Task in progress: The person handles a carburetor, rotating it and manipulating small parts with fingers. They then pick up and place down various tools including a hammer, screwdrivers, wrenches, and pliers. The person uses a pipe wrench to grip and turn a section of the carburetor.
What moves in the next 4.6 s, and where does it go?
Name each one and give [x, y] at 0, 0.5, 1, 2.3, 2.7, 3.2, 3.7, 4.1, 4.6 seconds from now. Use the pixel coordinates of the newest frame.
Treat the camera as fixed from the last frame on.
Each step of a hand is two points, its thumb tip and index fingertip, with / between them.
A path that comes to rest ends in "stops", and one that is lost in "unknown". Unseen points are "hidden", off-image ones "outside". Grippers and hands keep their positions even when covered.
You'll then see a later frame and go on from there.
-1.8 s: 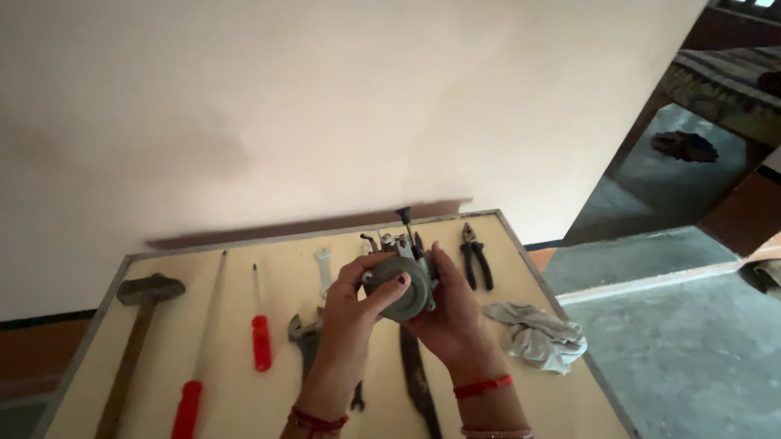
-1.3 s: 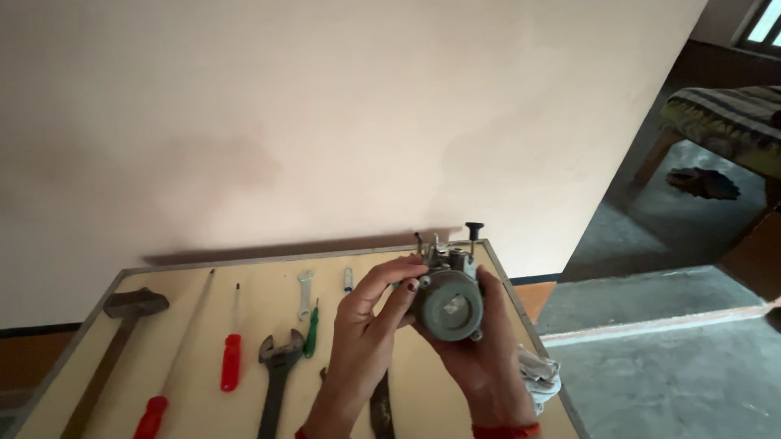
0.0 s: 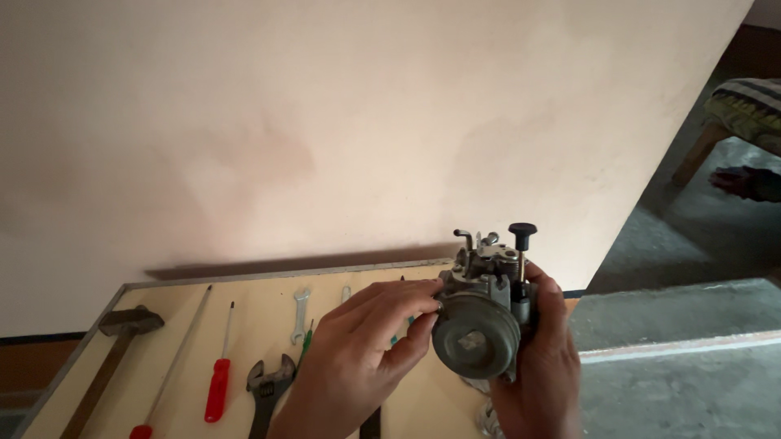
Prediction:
grey metal carburetor: [481, 317] [487, 317] [498, 319] [494, 323] [489, 328] [471, 326] [480, 318] [490, 315] [473, 316]
left hand: [433, 322]/[425, 304] [436, 316]/[425, 306] [444, 318]/[432, 310] [449, 333]/[454, 307] [443, 329]/[456, 315] [425, 290]/[430, 263] [452, 278]/[467, 252] [498, 336]/[471, 245] [451, 271]/[446, 257]
right hand: [556, 286]/[510, 261] [568, 290]/[527, 263] [577, 297]/[552, 258] [554, 288]/[517, 260] [539, 290]/[501, 280] [534, 283]/[500, 270] [539, 276]/[504, 259] [566, 298]/[532, 255] [585, 288]/[528, 249]

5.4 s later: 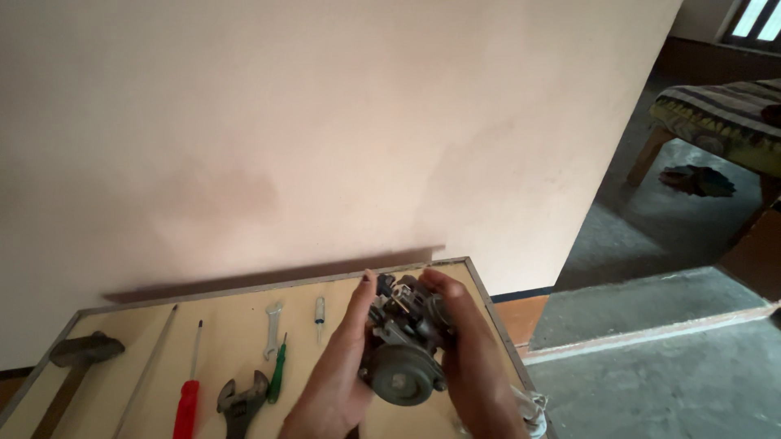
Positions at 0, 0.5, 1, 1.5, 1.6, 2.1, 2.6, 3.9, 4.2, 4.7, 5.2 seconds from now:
grey metal carburetor: [404, 339] [385, 343] [388, 333] [410, 338] [411, 343] [404, 341] [380, 344] [439, 377] [433, 382] [411, 418] [411, 415]
left hand: [363, 272]/[403, 295] [347, 298]/[360, 293] [361, 310]/[366, 290] [385, 319]/[384, 296] [386, 323]/[386, 293] [376, 316]/[380, 296] [351, 317]/[363, 301] [414, 323]/[424, 332] [406, 336]/[409, 333] [390, 383]/[384, 377] [398, 394]/[384, 387]
right hand: [457, 280]/[423, 273] [395, 322]/[392, 298] [412, 331]/[424, 314] [443, 343]/[455, 333] [448, 347]/[456, 330] [439, 359]/[440, 323] [419, 366]/[423, 332] [476, 332]/[444, 343] [482, 346]/[446, 347] [460, 397]/[434, 394] [445, 395]/[427, 401]

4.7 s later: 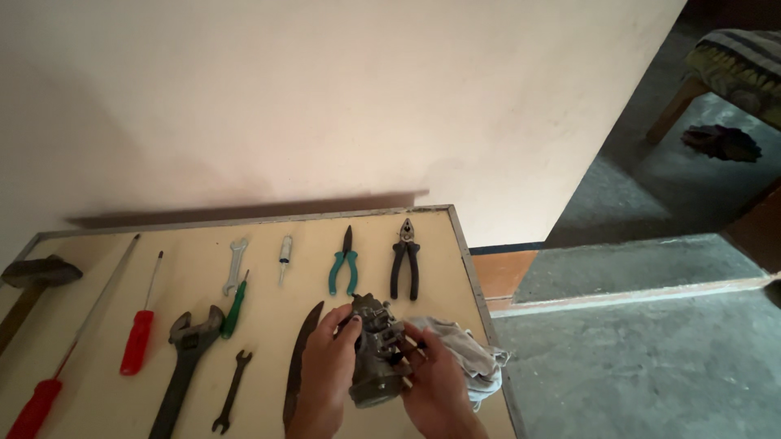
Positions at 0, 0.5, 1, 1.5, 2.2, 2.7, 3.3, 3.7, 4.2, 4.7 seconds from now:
grey metal carburetor: [376, 350] [383, 346] [385, 335] [369, 332] [385, 347] [380, 352] [386, 361] [376, 342] [377, 346] [393, 358]
left hand: [355, 315]/[353, 310] [370, 327]/[358, 319] [384, 340]/[369, 311] [378, 323]/[360, 296] [395, 338]/[385, 334] [393, 362]/[365, 353] [366, 338]/[373, 348] [398, 362]/[357, 337] [389, 382]/[381, 342] [392, 370]/[373, 345]
right hand: [428, 335]/[403, 329] [418, 331]/[400, 335] [408, 315]/[395, 317] [397, 317]/[388, 313] [407, 338]/[398, 320] [425, 335]/[414, 324] [433, 345]/[421, 332] [427, 351]/[415, 340] [438, 346]/[423, 337] [425, 352]/[416, 343]

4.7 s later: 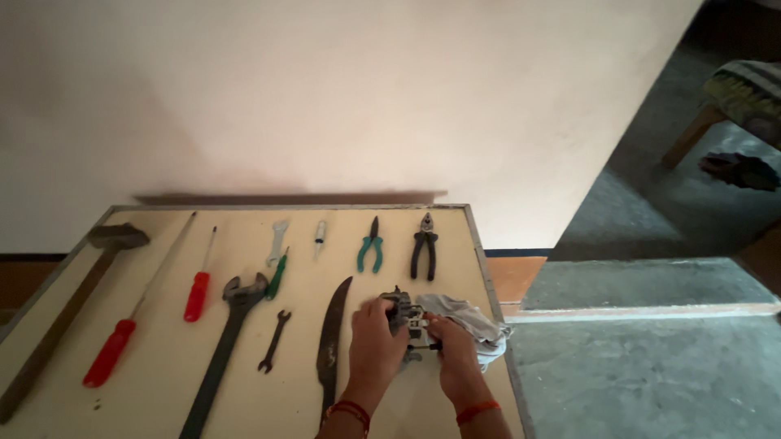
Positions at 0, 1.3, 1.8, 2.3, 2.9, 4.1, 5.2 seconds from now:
grey-white cloth rag: [476, 328] [480, 322] [499, 322] [484, 325] stops
small black open-ended spanner: [275, 340] [275, 340] [275, 340] [275, 340] [279, 325] [305, 358] [305, 358]
large adjustable wrench: [222, 354] [222, 354] [222, 354] [222, 354] [222, 354] [249, 351] [267, 360]
small green screwdriver: [277, 276] [277, 276] [277, 276] [277, 276] [277, 276] [278, 264] [292, 237]
left hand: [406, 329]/[391, 308] [382, 334]/[374, 324] [376, 321]/[367, 317] [305, 325]/[291, 318] [273, 347]/[278, 341] [245, 294]/[247, 283] [284, 269]/[275, 253]
right hand: [435, 323]/[427, 317] [444, 316]/[442, 301] [456, 319]/[454, 308] [404, 271]/[403, 265] [281, 355]/[279, 338] [272, 293]/[270, 273] [292, 266]/[290, 247]

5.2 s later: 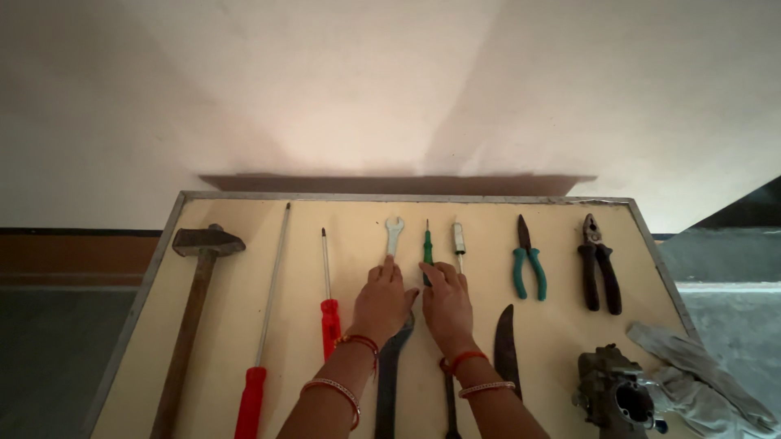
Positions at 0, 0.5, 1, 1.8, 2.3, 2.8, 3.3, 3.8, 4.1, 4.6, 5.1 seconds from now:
small black open-ended spanner: [450, 402] [450, 402] [450, 402] [446, 382] [451, 395] [451, 418] stops
large adjustable wrench: [388, 385] [388, 385] [388, 385] [383, 379] [386, 390] [378, 407] [377, 376] [379, 378] [376, 417] [383, 419] [383, 419]
short red-handled screwdriver: [331, 315] [331, 315] [331, 315] [331, 315] [331, 315] [331, 315] [331, 315] [331, 315] [331, 315] [333, 317] [319, 328]
left hand: [416, 292]/[395, 267] [421, 296]/[395, 265] [414, 330]/[369, 291] [398, 406]/[364, 368] [395, 425]/[370, 381] [414, 375]/[360, 337] [420, 370]/[367, 327] [419, 371]/[365, 323] [401, 386]/[356, 322] [341, 353]/[327, 319] [320, 348]/[313, 336]
right hand: [429, 290]/[425, 266] [432, 291]/[423, 265] [422, 328]/[433, 292] [409, 424]/[405, 389] [418, 438]/[412, 399] [426, 390]/[423, 379] [444, 361]/[449, 337] [446, 364]/[445, 340] [434, 356]/[440, 336] [365, 360]/[366, 341] [322, 364]/[318, 338]

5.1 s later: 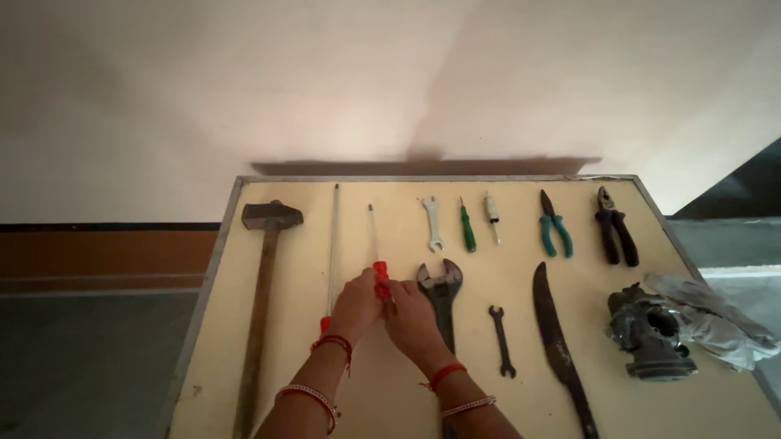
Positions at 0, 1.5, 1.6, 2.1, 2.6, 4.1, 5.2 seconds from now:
long red-handled screwdriver: [327, 316] [329, 314] [330, 315] [327, 318] [325, 322] [332, 321] [333, 333]
left hand: [382, 293]/[373, 285] [334, 299]/[329, 303] [336, 301]/[332, 304] [334, 306]/[329, 310] [331, 308]/[329, 315] [344, 303]/[320, 296] [444, 318]/[439, 295]
right hand: [389, 302]/[383, 282] [381, 306]/[396, 283] [381, 306]/[396, 284] [370, 296]/[398, 282] [384, 286]/[397, 286] [391, 301]/[397, 295] [445, 309]/[440, 303]

